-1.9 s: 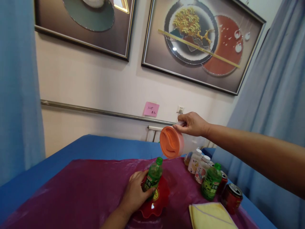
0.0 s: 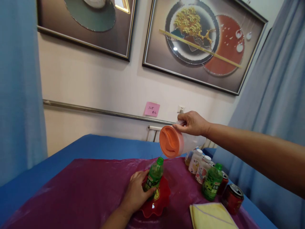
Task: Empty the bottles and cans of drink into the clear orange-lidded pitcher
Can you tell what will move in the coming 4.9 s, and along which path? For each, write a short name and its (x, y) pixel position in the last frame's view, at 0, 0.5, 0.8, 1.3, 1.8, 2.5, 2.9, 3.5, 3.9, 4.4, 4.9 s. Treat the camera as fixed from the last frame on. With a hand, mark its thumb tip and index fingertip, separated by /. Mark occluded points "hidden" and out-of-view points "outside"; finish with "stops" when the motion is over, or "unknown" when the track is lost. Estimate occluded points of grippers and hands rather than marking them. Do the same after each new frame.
right hand: (175, 126)/(185, 126) (175, 126)/(185, 126) (175, 127)/(185, 127) (174, 128)/(185, 127) (174, 127)/(185, 127) (174, 129)/(184, 128) (174, 129)/(184, 128) (173, 129)/(184, 128) (173, 129)/(184, 129) (173, 130)/(183, 129) (171, 131)/(181, 130)

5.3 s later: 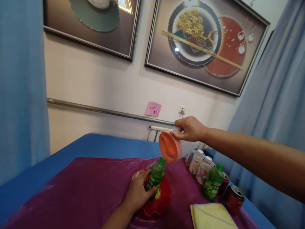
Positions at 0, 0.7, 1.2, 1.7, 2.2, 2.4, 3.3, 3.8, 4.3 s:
right hand: (172, 133)/(181, 132) (170, 132)/(180, 131) (169, 132)/(178, 131) (166, 132)/(176, 131) stops

